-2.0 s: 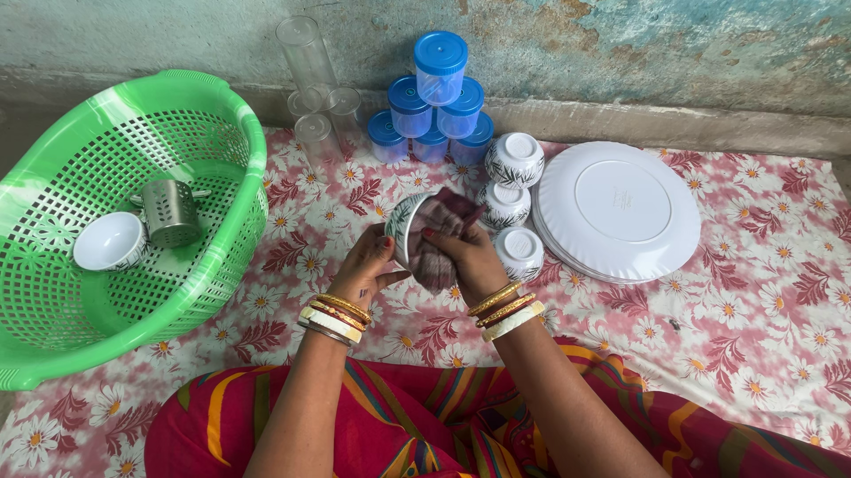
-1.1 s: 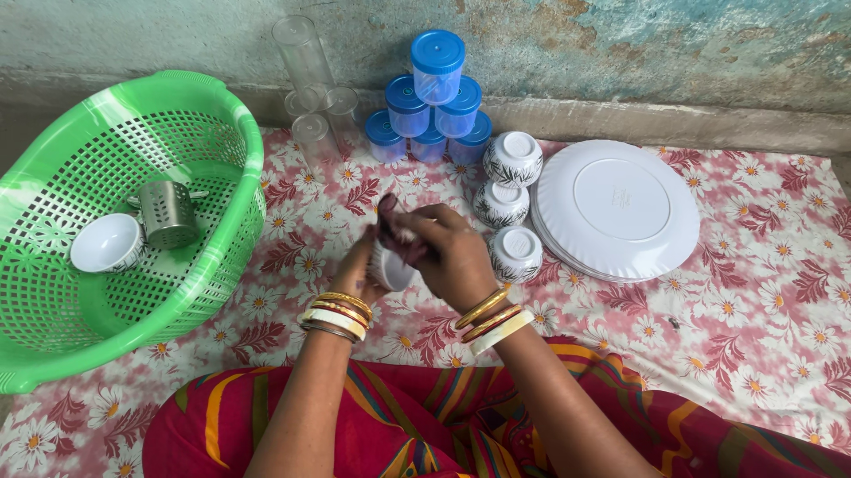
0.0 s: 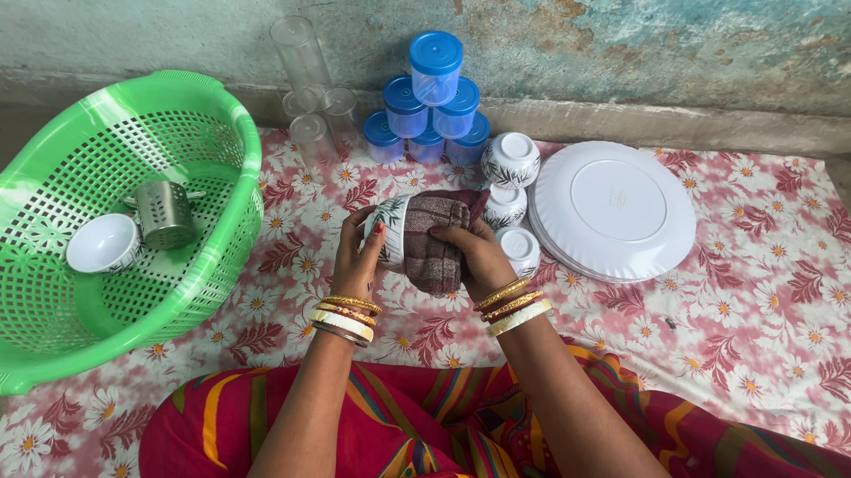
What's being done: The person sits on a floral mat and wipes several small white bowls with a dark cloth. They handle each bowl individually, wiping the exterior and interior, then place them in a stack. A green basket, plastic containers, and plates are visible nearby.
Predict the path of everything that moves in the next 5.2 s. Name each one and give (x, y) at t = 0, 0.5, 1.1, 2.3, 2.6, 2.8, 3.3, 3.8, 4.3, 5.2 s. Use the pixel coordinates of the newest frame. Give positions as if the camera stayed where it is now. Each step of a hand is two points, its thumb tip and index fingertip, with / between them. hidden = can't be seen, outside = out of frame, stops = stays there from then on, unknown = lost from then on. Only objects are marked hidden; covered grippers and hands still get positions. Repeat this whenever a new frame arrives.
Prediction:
white leaf-patterned bowl: (391, 234) (349, 232) (388, 227) (525, 204) (529, 210) (520, 211) (516, 212) (520, 218) stops
dark checked cloth: (437, 240) (382, 254) (404, 290) (395, 280) (395, 280) (395, 280) (395, 280) (395, 280) (395, 280) (382, 266)
left hand: (377, 227)/(376, 209) (302, 228)/(343, 219) (338, 227)/(374, 218) (363, 230)/(373, 225) (361, 232)/(369, 228) (361, 232)/(369, 229) (362, 235)/(370, 232) (366, 233)/(372, 232) (354, 233)/(360, 233) (165, 264)/(139, 255)
right hand: (438, 231)/(433, 217) (406, 269)/(382, 246) (436, 227)/(420, 231) (501, 224)/(551, 168) (504, 236)/(550, 178) (496, 237)/(539, 178) (491, 239)/(532, 176) (708, 159)/(775, 147) (666, 179)/(758, 156) (408, 288)/(392, 269)

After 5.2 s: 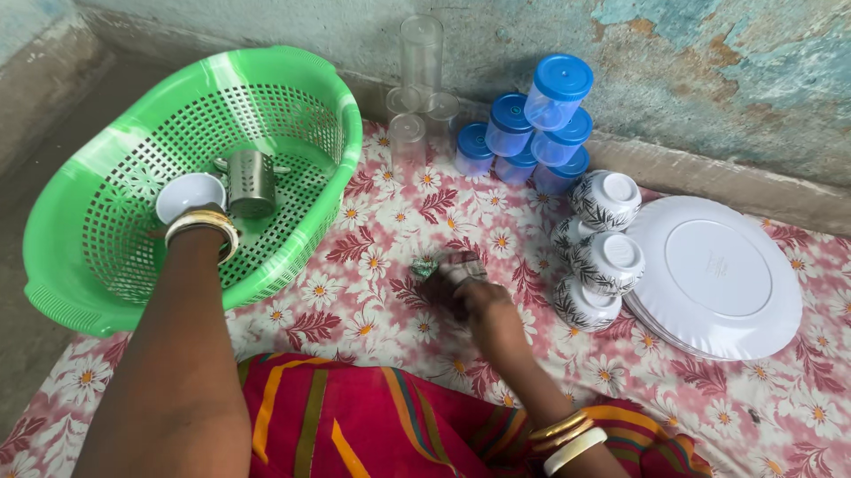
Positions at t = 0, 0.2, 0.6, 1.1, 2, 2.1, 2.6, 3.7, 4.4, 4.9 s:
white leaf-patterned bowl: (190, 198) (200, 197) (282, 149) (485, 271) (475, 252) (468, 251) (474, 242) (453, 233) (470, 249) (459, 242)
dark checked cloth: (451, 281) (474, 275) (523, 241) (503, 230) (541, 267) (536, 223) (519, 272) (463, 239) (497, 242) (494, 233)
left hand: (238, 231)/(216, 217) (225, 210)/(207, 205) (241, 122)/(247, 116) (442, 244)/(456, 234) (419, 244)/(435, 229) (415, 241)/(430, 231) (410, 235)/(426, 222) (399, 234)/(426, 223) (413, 238)/(435, 228) (411, 235)/(422, 224)
right hand: (473, 310)/(461, 287) (491, 293)/(497, 257) (552, 267)/(565, 217) (507, 242)/(507, 204) (545, 271)/(567, 231) (535, 265)/(552, 227) (525, 277)/(528, 237) (481, 289)/(462, 253) (510, 271)/(490, 249) (520, 268)/(507, 230)

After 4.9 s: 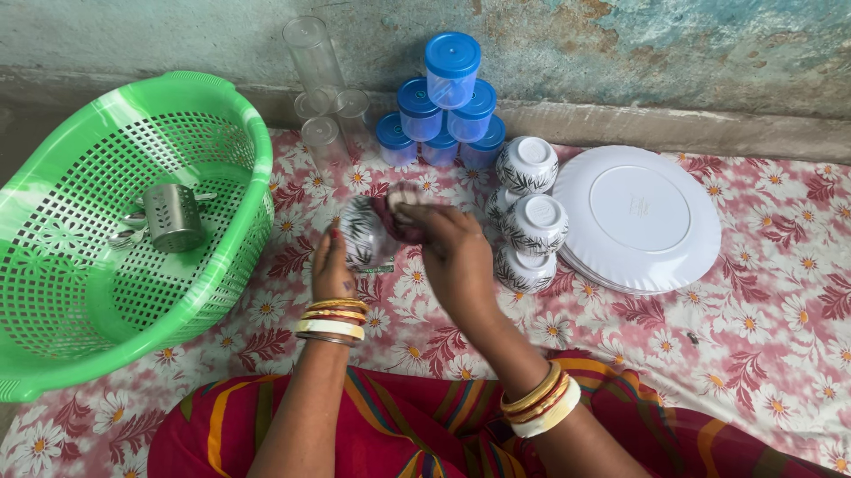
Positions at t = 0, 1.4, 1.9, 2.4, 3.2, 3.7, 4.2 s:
white leaf-patterned bowl: (368, 231) (388, 244) (368, 227) (366, 224) (362, 224) (362, 229) (369, 235)
dark checked cloth: (400, 215) (433, 263) (380, 234) (416, 238) (407, 232) (407, 244) (413, 257)
left hand: (335, 234)/(346, 221) (331, 237)/(362, 226) (340, 233)/(361, 226) (326, 237)/(347, 224) stops
right hand: (432, 244)/(410, 210) (436, 254)/(432, 238) (392, 284)/(362, 247) (421, 258)/(423, 210) (411, 261)/(415, 215) (418, 267)/(414, 219) (426, 252)/(416, 219)

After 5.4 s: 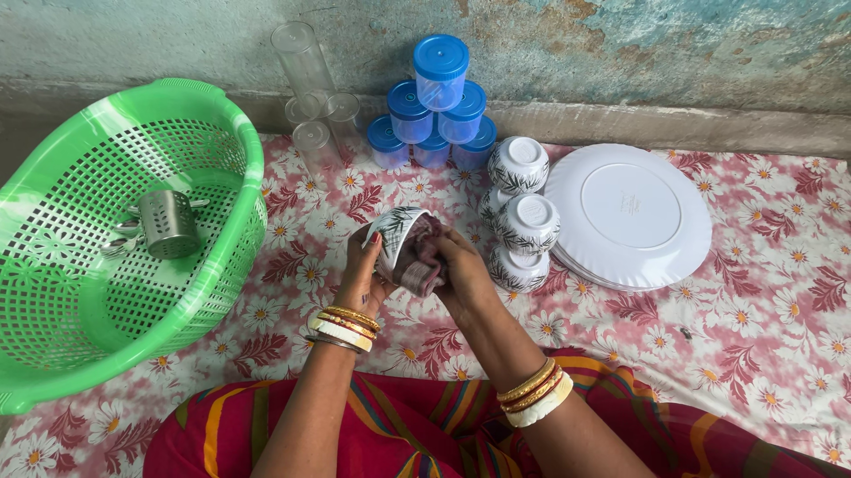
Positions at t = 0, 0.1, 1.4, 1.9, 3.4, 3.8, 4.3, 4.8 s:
white leaf-patterned bowl: (396, 242) (399, 241) (400, 240) (370, 232) (395, 229) (389, 222) (389, 223) (407, 234)
dark checked cloth: (422, 258) (417, 264) (428, 258) (384, 239) (416, 270) (405, 221) (408, 227) (434, 275)
left hand: (371, 234)/(381, 224) (369, 230)/(387, 222) (376, 237)/(382, 222) (332, 228)/(362, 222) (374, 235)/(388, 232) (349, 231)/(381, 235) (359, 235)/(384, 230) (389, 245)/(383, 222)
right hand: (428, 250)/(426, 225) (419, 257)/(414, 233) (439, 228)/(439, 240) (400, 276)/(369, 259) (405, 248)/(402, 251) (398, 267)/(390, 249) (392, 275)/(396, 235) (422, 234)/(423, 219)

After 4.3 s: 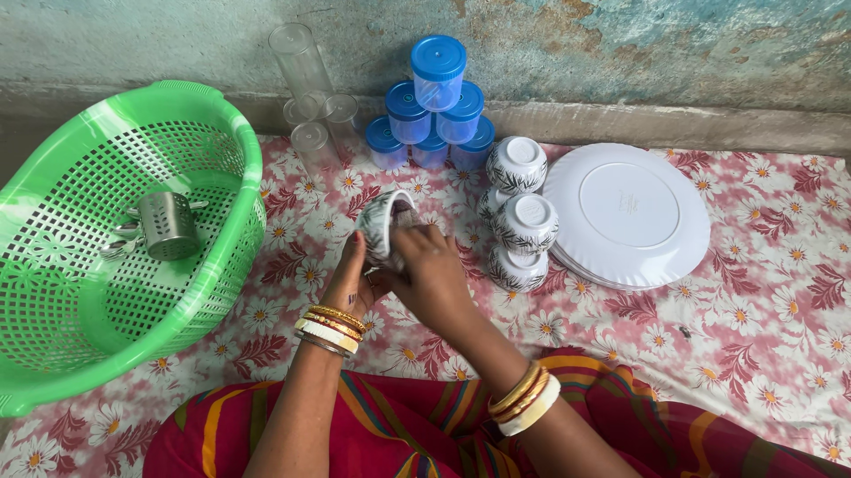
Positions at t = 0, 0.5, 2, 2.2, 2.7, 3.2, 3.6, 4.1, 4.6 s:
white leaf-patterned bowl: (384, 224) (403, 235) (365, 259) (355, 265) (367, 260) (370, 252) (376, 248) (391, 231) (380, 241)
dark checked cloth: (403, 228) (430, 275) (385, 244) (373, 249) (393, 237) (397, 230) (402, 229) (412, 281) (389, 237)
left hand: (354, 236)/(380, 231) (385, 246)/(379, 223) (350, 232)/(343, 226) (329, 234)/(333, 230) (343, 233)/(355, 220) (379, 254)/(361, 220) (387, 248)/(368, 236) (380, 240)/(373, 209) (350, 225)/(372, 233)
right hand: (387, 276)/(391, 236) (418, 235)/(418, 220) (387, 300)/(369, 278) (388, 293)/(363, 283) (397, 286)/(375, 276) (401, 283)/(385, 273) (398, 287)/(386, 272) (397, 250)/(404, 226) (383, 283)/(373, 256)

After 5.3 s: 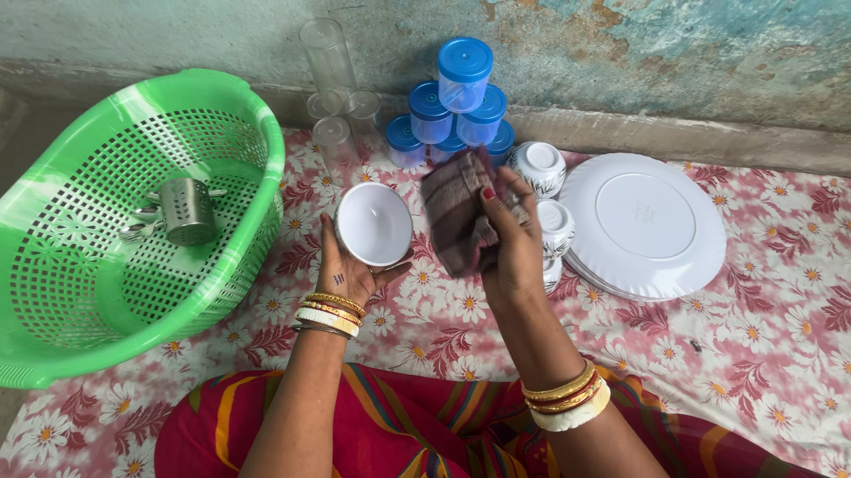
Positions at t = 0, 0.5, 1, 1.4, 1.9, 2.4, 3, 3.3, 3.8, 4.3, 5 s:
white leaf-patterned bowl: (374, 224) (400, 236) (408, 244) (380, 227) (411, 240) (429, 243) (414, 238) (412, 231) (418, 249) (418, 247) (382, 231)
dark checked cloth: (463, 212) (409, 246) (444, 272) (481, 194) (449, 230) (461, 268) (452, 254) (437, 283) (449, 244) (454, 248) (428, 283)
left hand: (319, 216)/(375, 211) (367, 226)/(401, 225) (401, 254)/(392, 215) (329, 221)/(381, 217) (398, 241)/(397, 207) (425, 267)/(415, 206) (413, 247)/(397, 206) (413, 249)/(389, 205) (434, 268)/(416, 219) (415, 254)/(407, 206) (389, 237)/(366, 205)
right hand: (490, 201)/(501, 173) (407, 267)/(398, 233) (447, 240)/(432, 228) (510, 196)/(512, 170) (445, 235)/(455, 193) (448, 244)/(457, 228) (451, 243)/(466, 227) (429, 249)/(433, 247) (452, 236)/(452, 205) (453, 240)/(464, 228) (427, 267)/(424, 251)

